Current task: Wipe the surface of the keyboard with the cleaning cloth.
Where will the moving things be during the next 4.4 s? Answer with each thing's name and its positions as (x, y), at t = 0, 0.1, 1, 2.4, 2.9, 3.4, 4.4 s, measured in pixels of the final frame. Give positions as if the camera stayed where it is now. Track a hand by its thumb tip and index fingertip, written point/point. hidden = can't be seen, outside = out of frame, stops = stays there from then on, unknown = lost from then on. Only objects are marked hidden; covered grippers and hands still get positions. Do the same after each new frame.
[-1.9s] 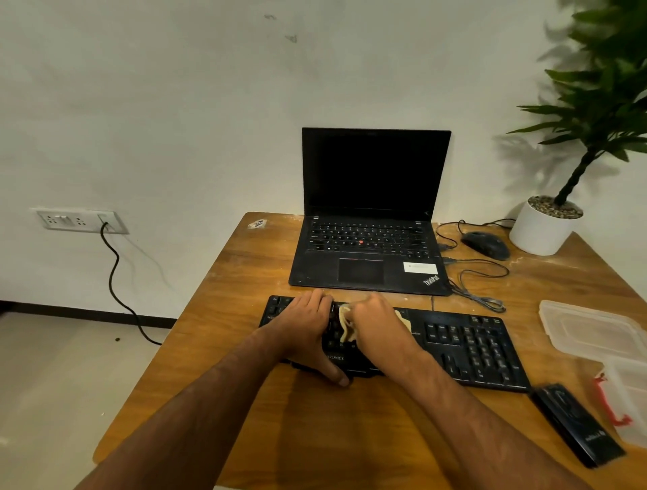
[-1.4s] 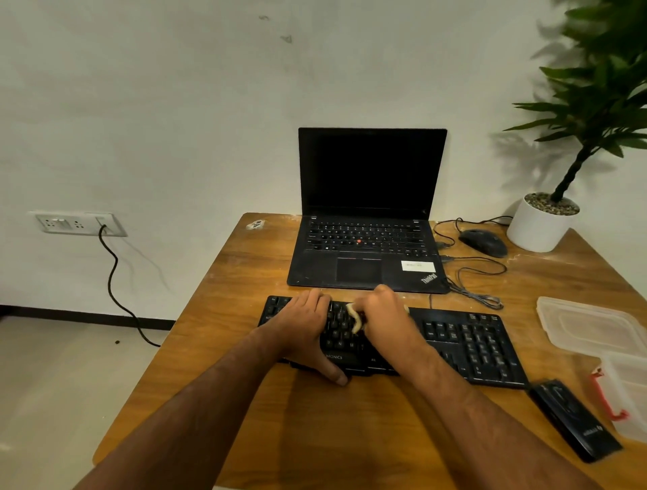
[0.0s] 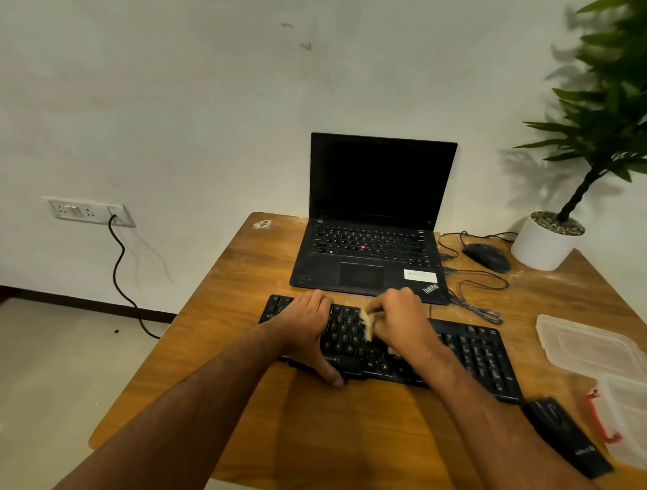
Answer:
pale yellow cleaning cloth: (371, 323) (345, 322) (361, 359) (342, 359) (354, 348) (386, 359) (371, 339)
left hand: (340, 381)/(333, 305) (341, 381)/(334, 310) (339, 380)/(333, 306) (338, 377)/(334, 303) (340, 381)/(333, 305) (346, 382)/(343, 307) (355, 382)/(352, 311)
right hand: (374, 318)/(361, 311) (350, 323)/(338, 317) (363, 353)/(351, 343) (344, 372)/(324, 357) (367, 352)/(347, 343) (391, 363)/(375, 348) (382, 353)/(362, 334)

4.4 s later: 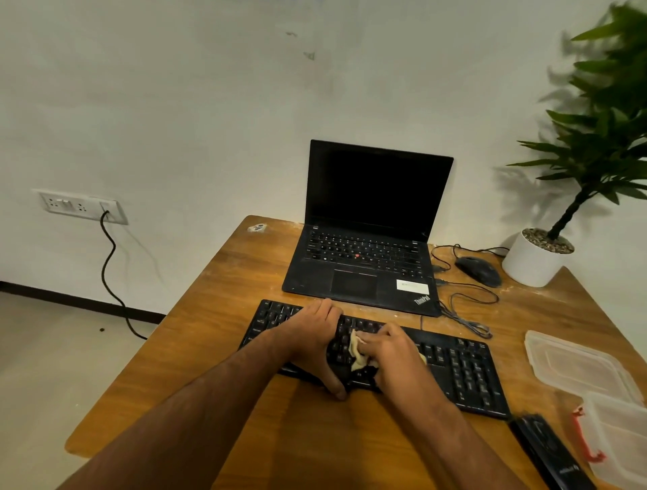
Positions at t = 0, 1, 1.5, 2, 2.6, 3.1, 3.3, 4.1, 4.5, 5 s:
pale yellow cleaning cloth: (361, 350) (344, 332) (354, 325) (404, 331) (384, 329) (384, 331) (396, 327) (381, 333) (379, 327) (384, 325)
right hand: (371, 364)/(352, 344) (350, 329)/(336, 325) (362, 320)/(353, 322) (400, 331)/(395, 321) (392, 331)/(381, 324) (393, 337)/(381, 336) (400, 326)/(399, 329) (385, 348)/(380, 339) (391, 328)/(384, 331) (398, 327)/(386, 320)

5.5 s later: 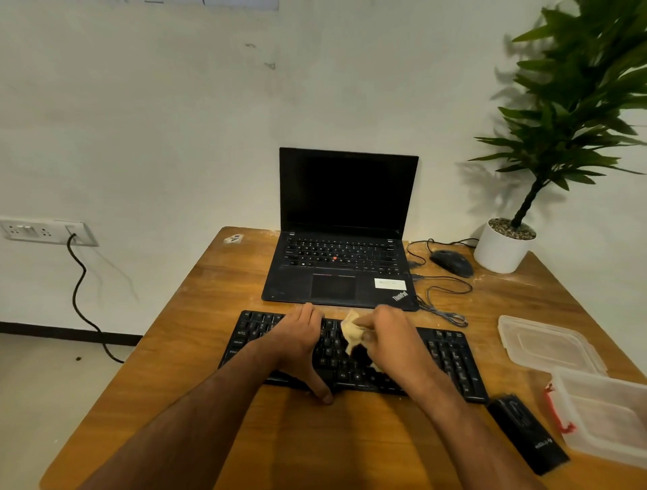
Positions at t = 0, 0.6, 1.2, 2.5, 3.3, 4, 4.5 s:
pale yellow cleaning cloth: (354, 330) (346, 324) (334, 327) (328, 343) (372, 389) (388, 398) (373, 329)
left hand: (328, 396)/(326, 322) (329, 396)/(325, 323) (329, 395)/(327, 326) (328, 394)/(326, 325) (326, 396)/(325, 322) (325, 395)/(325, 322) (362, 394)/(352, 322)
right hand: (365, 333)/(351, 321) (360, 334)/(345, 325) (347, 336)/(334, 326) (336, 358)/(322, 340) (380, 397)/(368, 390) (398, 405)/(383, 394) (376, 343)/(376, 333)

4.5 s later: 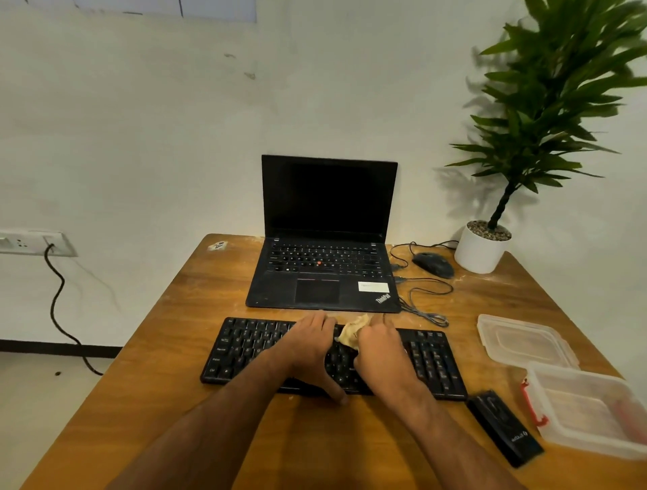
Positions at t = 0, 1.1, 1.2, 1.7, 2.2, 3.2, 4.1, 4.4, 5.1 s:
pale yellow cleaning cloth: (354, 332) (364, 367) (363, 357) (362, 358) (366, 372) (368, 357) (354, 330) (391, 333) (391, 340)
black external keyboard: (334, 357) (331, 358) (331, 357) (332, 358) (332, 359) (326, 358) (316, 357) stops
left hand: (345, 398)/(335, 326) (344, 400)/(335, 327) (345, 399)/(335, 328) (344, 399)/(333, 327) (344, 400)/(333, 327) (337, 399)/(330, 319) (359, 399)/(348, 322) (359, 403)/(349, 326) (361, 403)/(349, 328)
right hand: (357, 347)/(357, 337) (364, 345)/(366, 347) (362, 334)/(365, 337) (367, 334)/(371, 338) (362, 349)/(366, 355) (368, 346)/(362, 329) (366, 337)/(357, 344) (401, 333)/(392, 331) (389, 342)/(386, 327)

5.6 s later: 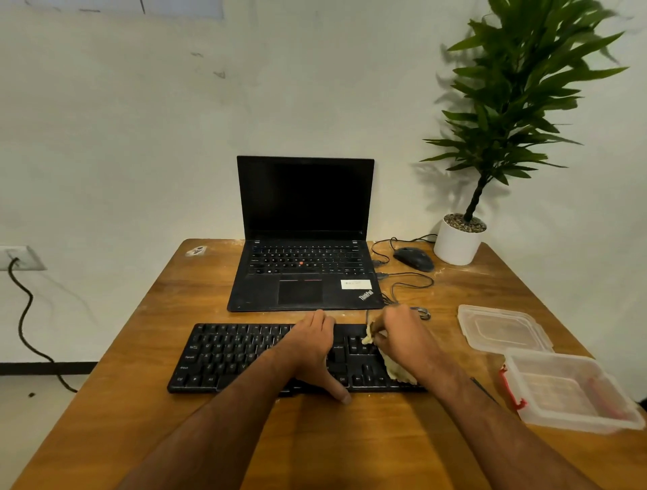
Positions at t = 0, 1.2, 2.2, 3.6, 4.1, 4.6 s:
pale yellow cleaning cloth: (386, 356) (347, 327) (359, 367) (371, 378) (410, 375) (358, 335)
black external keyboard: (302, 357) (301, 357) (301, 357) (299, 358) (283, 358) (274, 358)
left hand: (349, 398)/(334, 325) (348, 396)/(338, 331) (360, 399)/(346, 320) (359, 400)/(346, 324) (342, 397)/(335, 320) (366, 395)/(347, 318)
right hand: (380, 335)/(372, 337) (348, 331)/(343, 336) (352, 378)/(346, 367) (377, 375)/(362, 360) (401, 361)/(394, 342) (367, 344)/(355, 328)

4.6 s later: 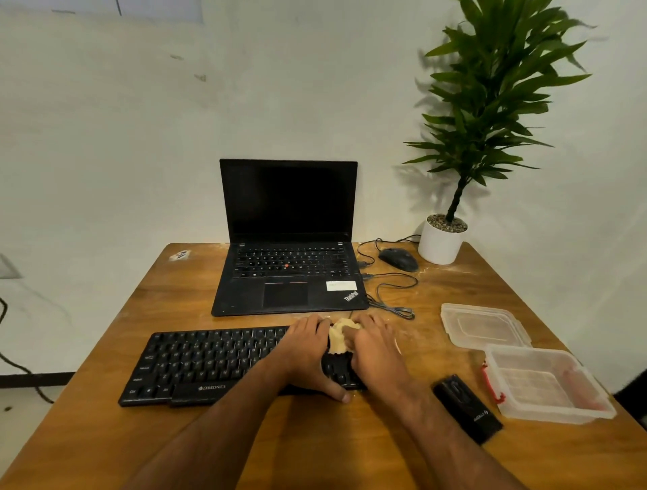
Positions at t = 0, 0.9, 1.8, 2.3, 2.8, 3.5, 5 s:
pale yellow cleaning cloth: (343, 335) (367, 341) (360, 319) (374, 322) (387, 354) (351, 326) (356, 361)
right hand: (351, 344)/(340, 329) (368, 337)/(370, 330) (366, 323)/(359, 300) (379, 321)/(372, 313) (380, 333)/(373, 333) (358, 327)/(355, 317) (359, 360)/(355, 347)

